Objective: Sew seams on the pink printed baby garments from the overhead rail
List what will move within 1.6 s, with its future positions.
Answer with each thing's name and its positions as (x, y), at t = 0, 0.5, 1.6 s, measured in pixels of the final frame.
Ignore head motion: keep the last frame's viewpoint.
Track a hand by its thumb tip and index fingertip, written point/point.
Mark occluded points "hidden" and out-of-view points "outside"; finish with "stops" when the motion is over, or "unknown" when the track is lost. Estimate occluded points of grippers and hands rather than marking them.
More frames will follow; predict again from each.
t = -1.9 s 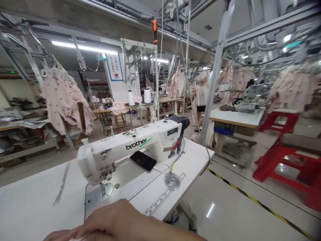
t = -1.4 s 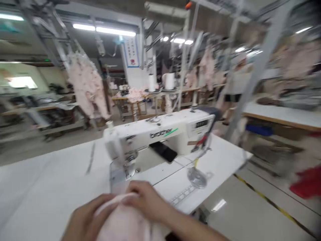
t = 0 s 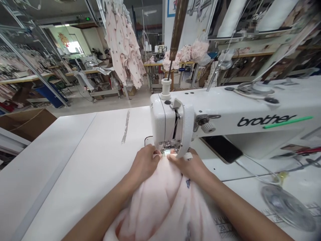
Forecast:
pink bear-print baby garment: (163, 204) (159, 216) (165, 216)
right hand: (172, 155)/(173, 159) (171, 153)/(173, 157) (168, 148)/(171, 154)

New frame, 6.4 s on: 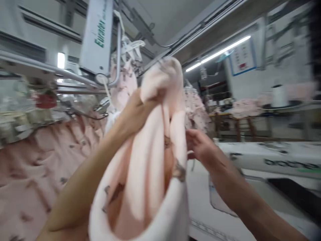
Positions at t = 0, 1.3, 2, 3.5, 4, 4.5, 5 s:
pink bear-print baby garment: hidden outside outside (228, 231) (232, 231) (231, 236) (230, 233)
right hand: (188, 150)/(179, 140) (237, 227)/(235, 231) (227, 210)/(231, 225) unknown

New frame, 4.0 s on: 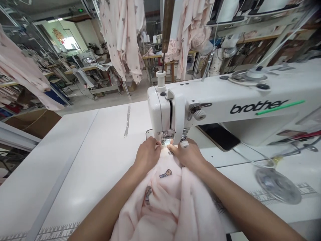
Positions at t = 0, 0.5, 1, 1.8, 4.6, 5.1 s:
right hand: (171, 145)/(173, 148) (170, 142)/(173, 146) (170, 142)/(171, 145) (176, 139)/(174, 143) unknown

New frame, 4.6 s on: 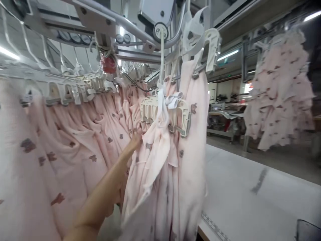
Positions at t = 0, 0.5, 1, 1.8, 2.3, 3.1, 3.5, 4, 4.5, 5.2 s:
pink bear-print baby garment: (149, 181) (150, 178) (150, 173) outside outside outside outside outside outside outside

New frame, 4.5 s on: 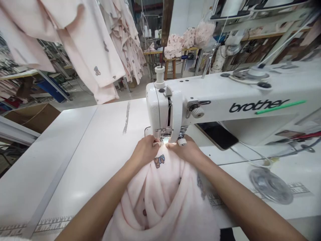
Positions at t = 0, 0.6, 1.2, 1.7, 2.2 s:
pink bear-print baby garment: (161, 197) (163, 183) (164, 193) (162, 194) (161, 194)
left hand: (158, 143)/(158, 146) (157, 142)/(159, 145) (156, 141)/(159, 142) (156, 139)/(160, 136) (154, 140)/(157, 141)

